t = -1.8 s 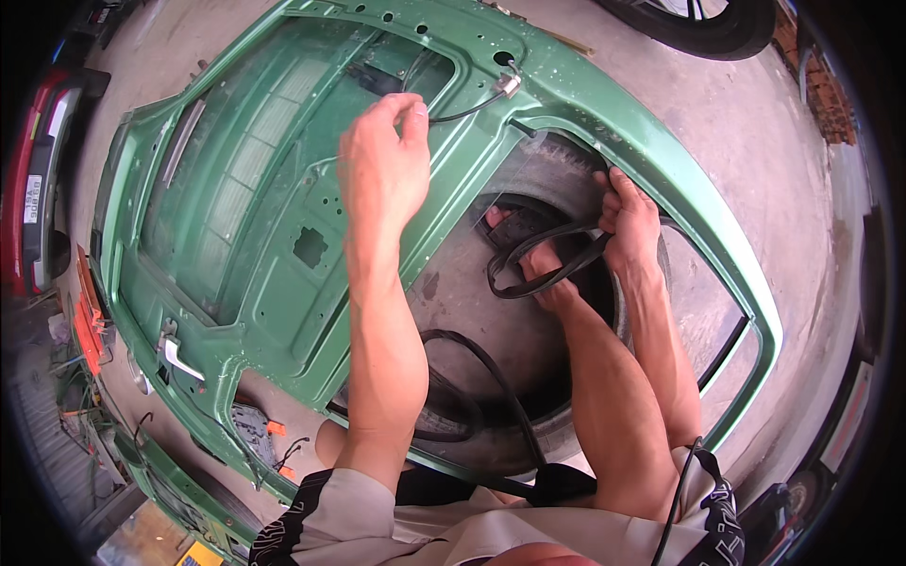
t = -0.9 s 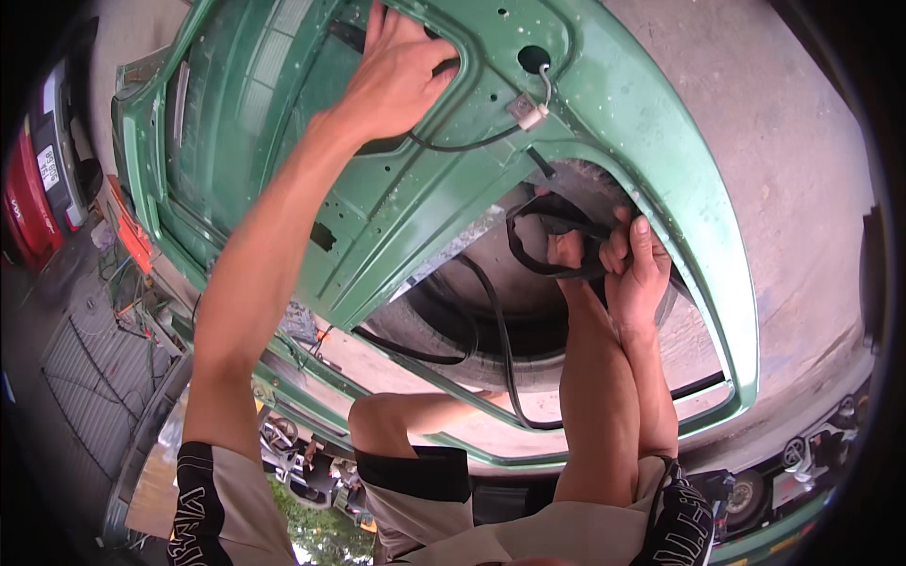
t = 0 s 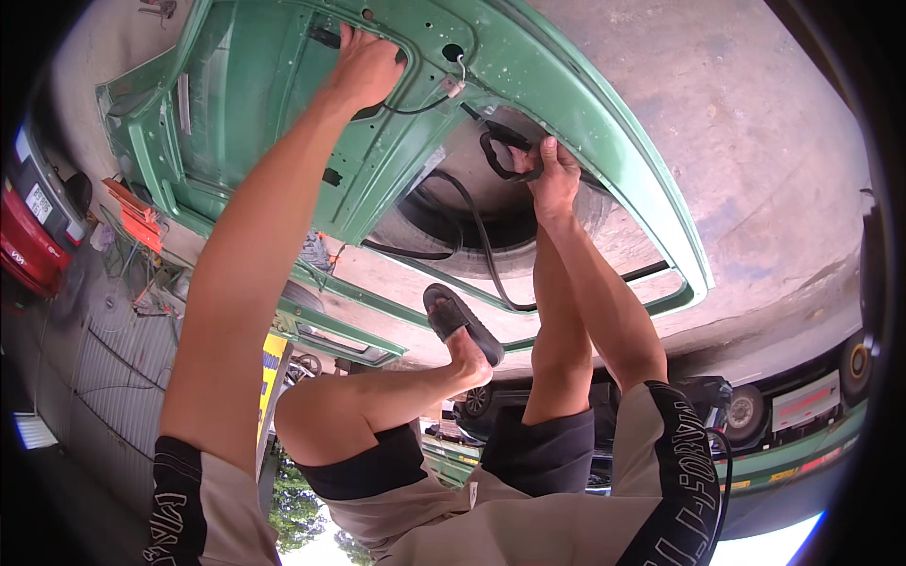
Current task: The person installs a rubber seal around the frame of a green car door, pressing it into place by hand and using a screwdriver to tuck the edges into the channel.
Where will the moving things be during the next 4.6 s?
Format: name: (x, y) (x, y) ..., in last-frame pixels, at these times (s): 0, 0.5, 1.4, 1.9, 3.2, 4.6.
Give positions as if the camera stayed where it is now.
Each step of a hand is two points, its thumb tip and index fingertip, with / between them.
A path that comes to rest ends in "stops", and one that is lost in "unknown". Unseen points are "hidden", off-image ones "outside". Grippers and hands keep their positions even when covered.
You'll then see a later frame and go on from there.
black rubber seal strip: (517, 158) (512, 162) (502, 168) (524, 163) (557, 173) (562, 175)
left hand: (396, 61)/(403, 32) (398, 61)/(402, 31) (378, 75)/(390, 54) (376, 73)/(377, 71) (377, 60)/(377, 60) (373, 75)/(376, 66)
right hand: (549, 136)/(535, 151) (551, 147)/(542, 149) (554, 147)/(537, 148) (547, 150)/(528, 169) (561, 197)/(576, 178) (556, 192)/(562, 189)

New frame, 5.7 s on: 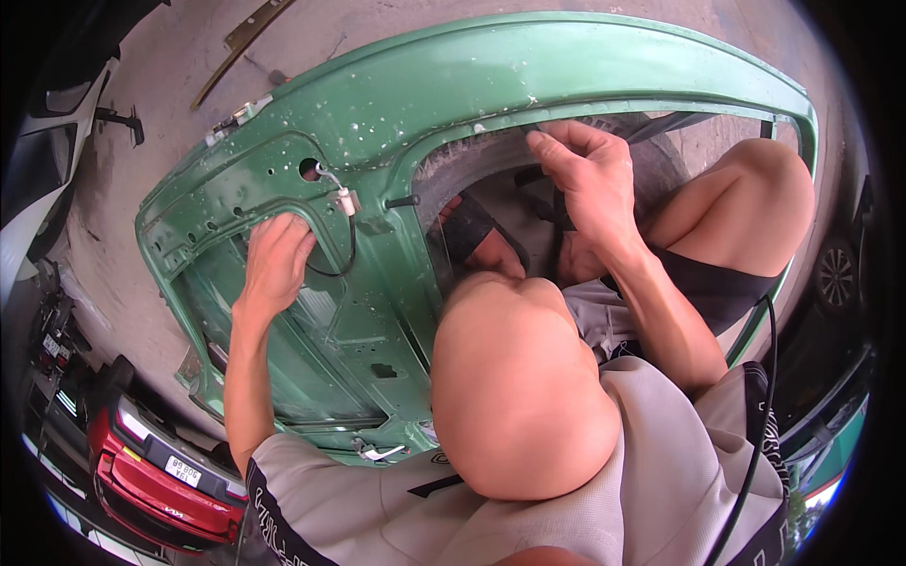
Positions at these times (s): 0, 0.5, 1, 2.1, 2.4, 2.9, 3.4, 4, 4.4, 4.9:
black rubber seal strip: (609, 141) (559, 159) (573, 135) (569, 129) (573, 131) (572, 137) (617, 129) (611, 134) (550, 135) (546, 146)
black cable with white connector: (344, 269) (344, 269) (344, 269) (363, 254) (334, 282) (348, 292) (288, 288) (254, 291) (263, 299) (254, 289)
left hand: (307, 239)/(310, 222) (329, 243)/(325, 210) (329, 232)/(324, 222) (328, 236)/(318, 245) (305, 249)/(294, 216) (331, 246)/(321, 215) (320, 238)/(322, 224) (304, 230)/(299, 231) (301, 235)/(301, 223) (293, 235)/(291, 212)
right hand: (535, 137)/(531, 139) (543, 129)/(542, 148) (568, 131)/(563, 140) (543, 139)/(560, 120) (548, 139)/(567, 125) (563, 140)/(578, 139) (559, 127)/(558, 136) (515, 132)/(518, 151) (551, 143)/(545, 151) (524, 135)/(526, 150)

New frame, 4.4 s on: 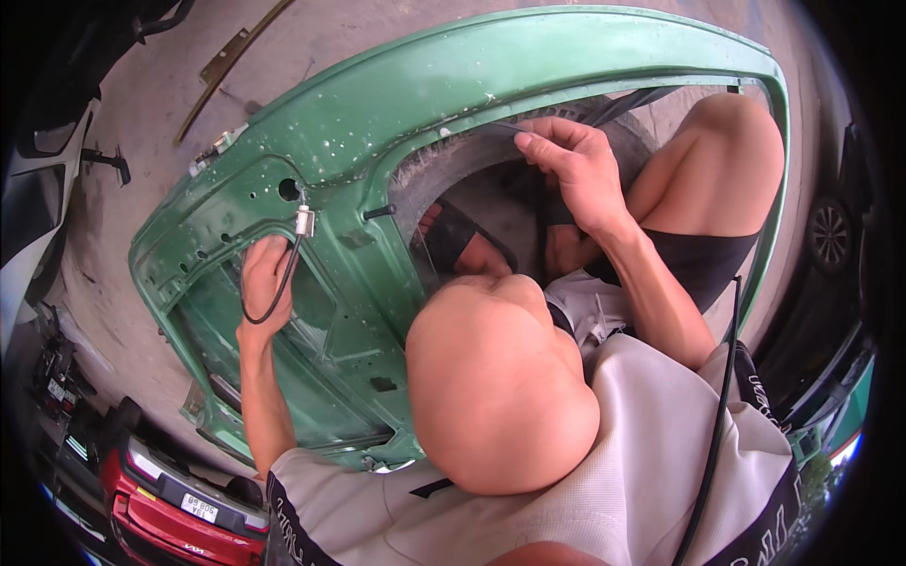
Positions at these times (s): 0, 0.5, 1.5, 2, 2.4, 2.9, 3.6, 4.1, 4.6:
black rubber seal strip: (521, 130) (518, 141) (520, 145) (530, 135) (506, 143) (533, 119) (540, 119) (497, 128) (524, 121)
black cable with white connector: (259, 320) (246, 314) (268, 307) (238, 301) (239, 301) (243, 309) (241, 310) (332, 285) (332, 285)
left hand: (291, 255)/(291, 243) (284, 255)/(279, 234) (282, 226)/(268, 254) (257, 234)/(251, 239) (254, 235)/(250, 237) (253, 239)/(249, 240) (252, 248)/(249, 244) (221, 258)/(228, 280) (215, 252)/(222, 276)
right hand: (522, 137)/(518, 147) (495, 134)/(499, 148) (503, 134)/(504, 149) (478, 131)/(484, 151) (496, 154)/(503, 145) (494, 129)/(514, 136) (517, 120)/(522, 126) (463, 144)/(474, 142) (494, 126)/(499, 119)

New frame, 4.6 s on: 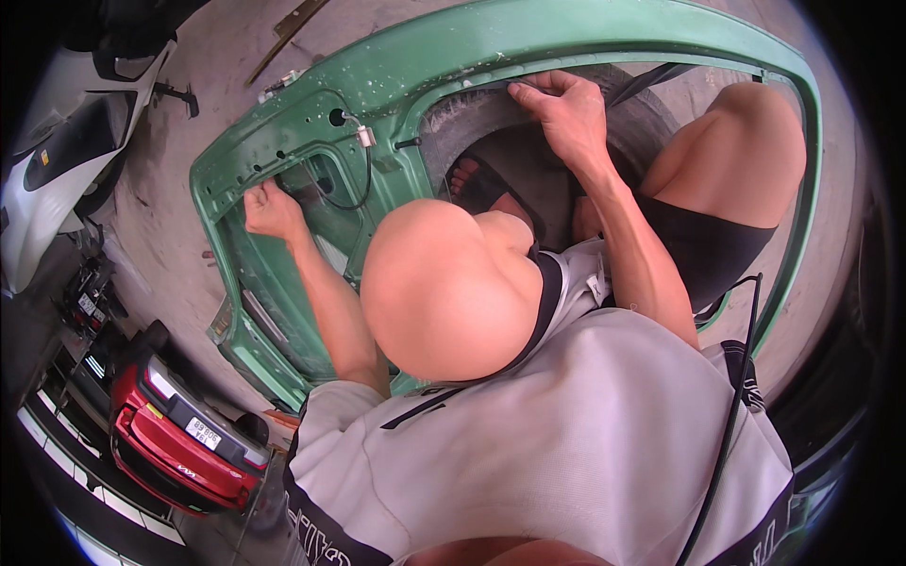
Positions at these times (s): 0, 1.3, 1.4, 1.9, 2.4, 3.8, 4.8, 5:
black rubber seal strip: (545, 88) (557, 80) (555, 79) (542, 82) (549, 80) (627, 108) (596, 193) (592, 218)
left hand: (268, 176)/(270, 197) (244, 188)/(248, 213) (240, 190)/(245, 215) (236, 195)/(238, 222) (236, 198)/(240, 216) (240, 213)/(233, 219) (283, 174)/(268, 176) (283, 175)/(270, 177)
right hand: (515, 88)/(525, 85) (538, 91)/(554, 88) (534, 85)/(549, 88) (530, 92)/(539, 95) (524, 76)/(531, 87) (625, 86)/(631, 81) (553, 204)/(580, 185) (605, 170)/(603, 168)

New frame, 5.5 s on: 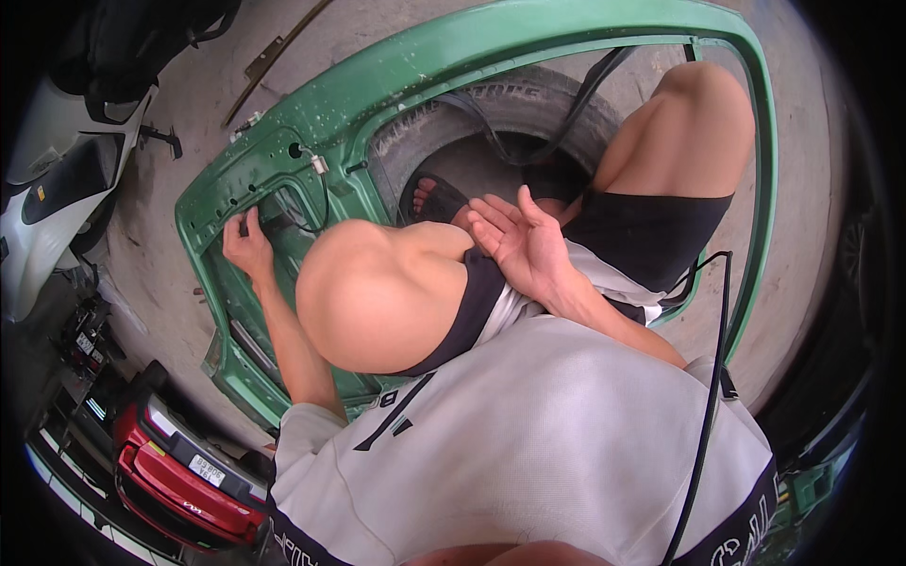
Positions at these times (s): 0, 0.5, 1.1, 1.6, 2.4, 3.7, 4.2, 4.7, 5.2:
black rubber seal strip: (531, 158) (506, 144) (533, 116) (524, 124) (516, 118) (511, 119) (531, 116) (525, 109) (530, 98)
left hand: (251, 210)/(245, 215) (251, 214)/(247, 213) (263, 204)/(253, 200) (248, 209)/(239, 207) (232, 215)/(222, 221) (213, 238)/(210, 245) (212, 246)/(212, 249) (207, 252)/(214, 259) (213, 272)/(213, 289)
right hand: (517, 192)/(480, 203) (463, 104)/(459, 108) (475, 96)/(481, 94) (458, 92)/(462, 89) (456, 91)/(461, 89) (448, 97)/(449, 91) (467, 89)/(468, 83) (470, 88)/(470, 84) (481, 88)/(483, 88)

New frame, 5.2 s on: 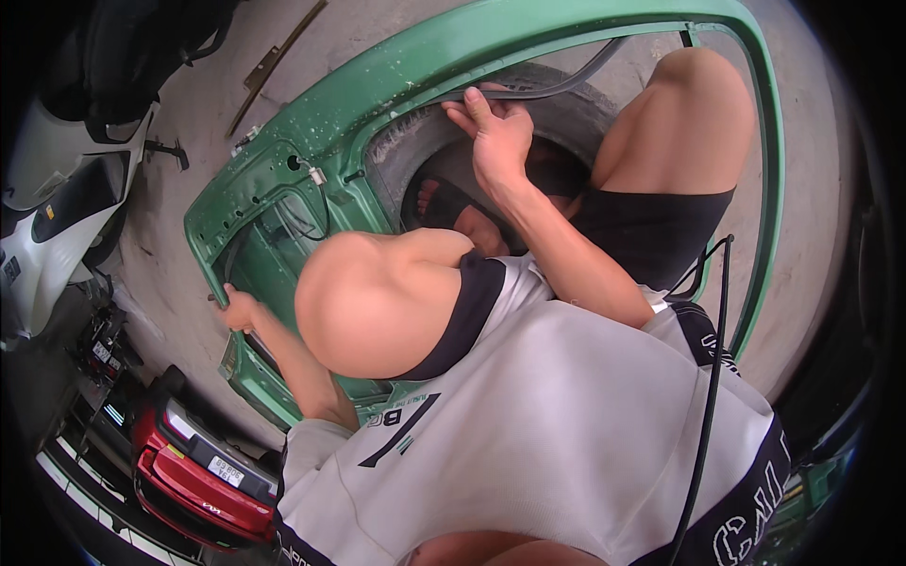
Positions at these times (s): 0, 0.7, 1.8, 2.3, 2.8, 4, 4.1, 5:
black rubber seal strip: (524, 95) (544, 74) (583, 66) (548, 54) (521, 51) (449, 67) (449, 65) (408, 71)
left hand: (223, 281)/(224, 298) (448, 158)/(450, 143) (518, 21)/outside (500, 3)/outside (522, 0)/outside (495, 51)/(489, 47) (501, 54)/(495, 48) (436, 50)/(427, 47)
right hand: (472, 89)/(474, 88) (500, 69)/(498, 69) (575, 64)/(587, 63) (556, 45)/(560, 47) (504, 48)/(528, 50) (403, 94)/(410, 85) (404, 92)/(411, 79) (374, 100)/(383, 77)

